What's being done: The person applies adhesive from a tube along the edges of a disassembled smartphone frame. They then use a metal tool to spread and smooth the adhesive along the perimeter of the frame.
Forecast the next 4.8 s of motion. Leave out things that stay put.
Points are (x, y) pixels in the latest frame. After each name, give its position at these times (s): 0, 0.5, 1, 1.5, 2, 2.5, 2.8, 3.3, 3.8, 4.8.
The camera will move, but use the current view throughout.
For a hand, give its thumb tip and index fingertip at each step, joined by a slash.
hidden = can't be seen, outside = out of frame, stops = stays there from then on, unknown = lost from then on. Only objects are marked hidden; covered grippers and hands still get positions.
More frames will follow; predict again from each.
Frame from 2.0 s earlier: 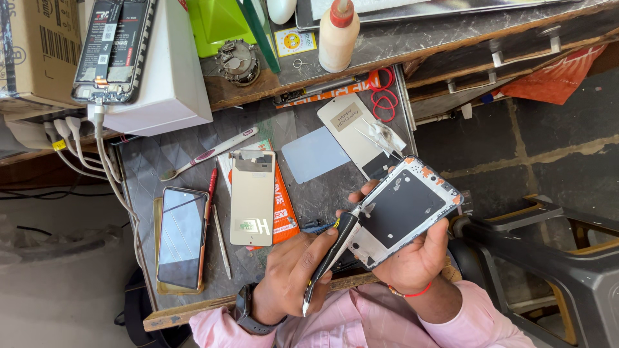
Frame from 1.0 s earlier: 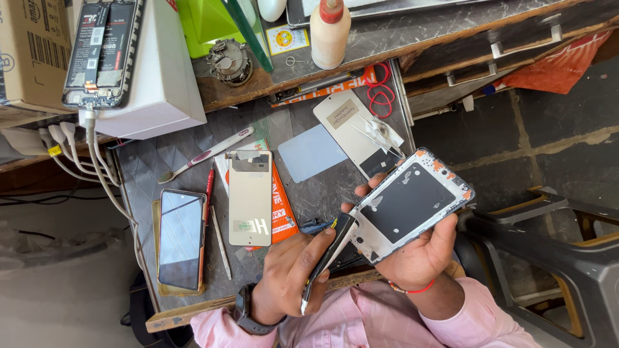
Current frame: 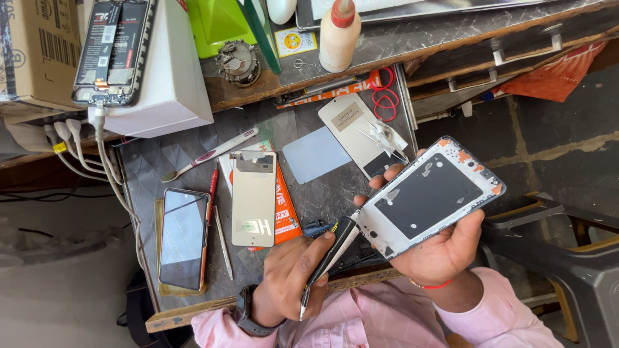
disassembled smartphone frame: (427, 198) (438, 193) (443, 191) (438, 193) (447, 191) (449, 191) stops
right hand: (487, 210)/(423, 161) (500, 208)/(435, 160) (505, 208)/(440, 158) (500, 207)/(434, 160) (512, 204)/(446, 157) (514, 207)/(450, 156) stops

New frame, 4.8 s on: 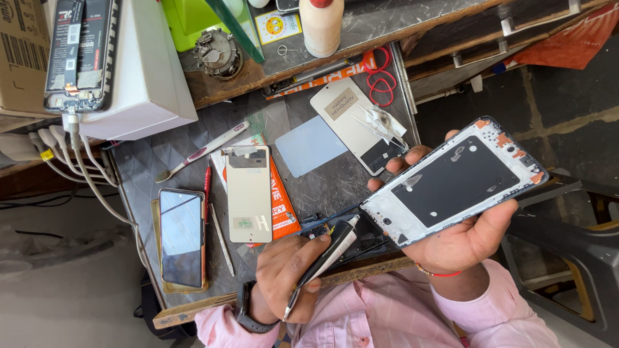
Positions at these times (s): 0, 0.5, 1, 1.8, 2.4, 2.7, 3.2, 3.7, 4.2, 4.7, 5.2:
black and white adhesive tube: (323, 260) (324, 268) (320, 264) (326, 262) (328, 263) (331, 265) (332, 266) (332, 266) (335, 270) (336, 269) (340, 273)
left hand: (319, 269)/(323, 237) (315, 283)/(325, 247) (314, 279)/(319, 241) (320, 272)/(327, 240) (324, 272)/(330, 242) (326, 273)/(334, 243) (329, 275)/(335, 245) (329, 276)/(336, 244) (333, 277)/(340, 247) (331, 280)/(339, 246) (330, 291)/(345, 252)

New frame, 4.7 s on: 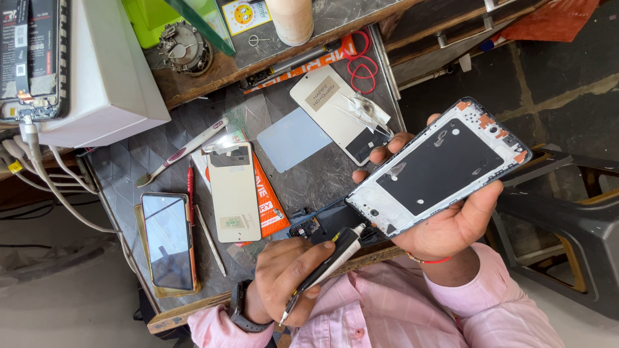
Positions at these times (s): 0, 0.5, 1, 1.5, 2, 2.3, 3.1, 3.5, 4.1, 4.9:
disassembled smartphone frame: (438, 168) (440, 169) (438, 169) (439, 169) (438, 169) (438, 168) (438, 170) (435, 172) (428, 176) (421, 183)
black and white adhesive tube: (324, 266) (329, 270) (329, 272) (328, 272) (333, 276) (334, 278) (335, 276) (336, 278) (336, 277) (341, 279)
left hand: (320, 278)/(326, 243) (320, 288)/(333, 248) (322, 288)/(335, 251) (322, 287)/(332, 248) (328, 288)/(341, 256) (330, 287)/(342, 257) (327, 286)/(341, 254) (330, 289)/(344, 256) (327, 288)/(343, 256) (330, 293)/(345, 259)
right hand: (506, 181)/(434, 130) (509, 182)/(435, 131) (507, 182)/(434, 131) (509, 184)/(434, 131) (508, 185)/(433, 132) (506, 185)/(434, 132) (506, 185)/(433, 133) (504, 186)/(429, 134) (498, 185)/(418, 137) (489, 190)/(405, 138)

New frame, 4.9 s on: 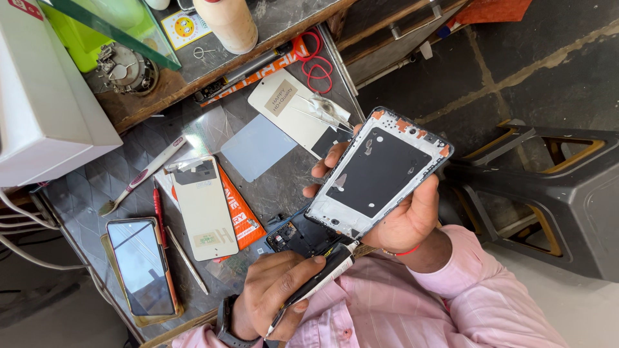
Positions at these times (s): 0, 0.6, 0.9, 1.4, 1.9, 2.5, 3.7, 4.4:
disassembled smartphone frame: (379, 174) (373, 178) (371, 180) (369, 183) (366, 186) (361, 190) (354, 195) (348, 201)
right hand: (441, 173)/(358, 133) (435, 176)/(351, 137) (431, 176)/(350, 139) (430, 179)/(348, 146) (424, 181)/(341, 143) (422, 184)/(344, 146) (405, 191)/(331, 155) (396, 195)/(325, 161)

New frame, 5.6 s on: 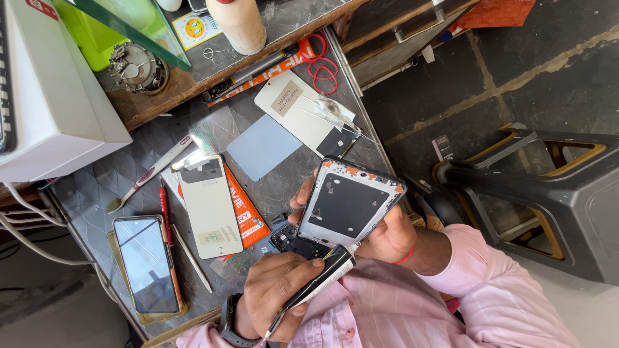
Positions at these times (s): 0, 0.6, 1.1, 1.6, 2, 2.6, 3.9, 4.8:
disassembled smartphone frame: (349, 205) (346, 208) (345, 209) (340, 212) (337, 213) (333, 216) (325, 217) (322, 219)
black and white adhesive tube: (315, 281) (315, 281) (314, 282) (311, 283) (310, 281) (308, 281) (304, 278) (303, 276)
left hand: (304, 300)/(316, 262) (306, 298)/(316, 261) (305, 300)/(315, 262) (303, 301)/(312, 261) (304, 295)/(312, 262) (301, 294)/(310, 259) (298, 289)/(304, 257) (298, 288)/(303, 255)
right hand: (397, 207)/(319, 171) (394, 206)/(315, 173) (394, 208)/(308, 183) (392, 210)/(300, 197) (384, 210)/(301, 192) (381, 205)/(307, 179) (369, 214)/(295, 189) (369, 213)/(293, 191)

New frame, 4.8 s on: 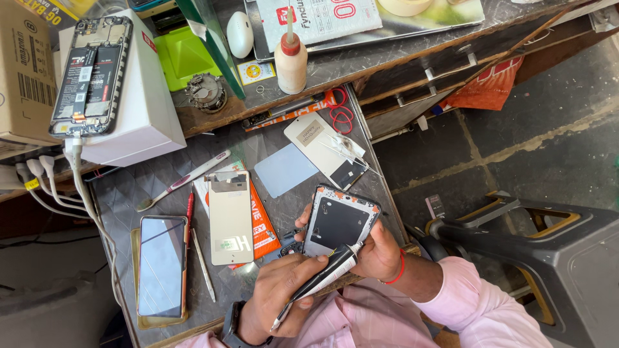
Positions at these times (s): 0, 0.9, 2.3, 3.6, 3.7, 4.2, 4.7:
right hand: (382, 219)/(315, 200) (379, 222)/(316, 201) (372, 224)/(311, 205) (370, 226)/(307, 208) (371, 225)/(308, 209) (374, 223)/(310, 208) (374, 221)/(310, 206)

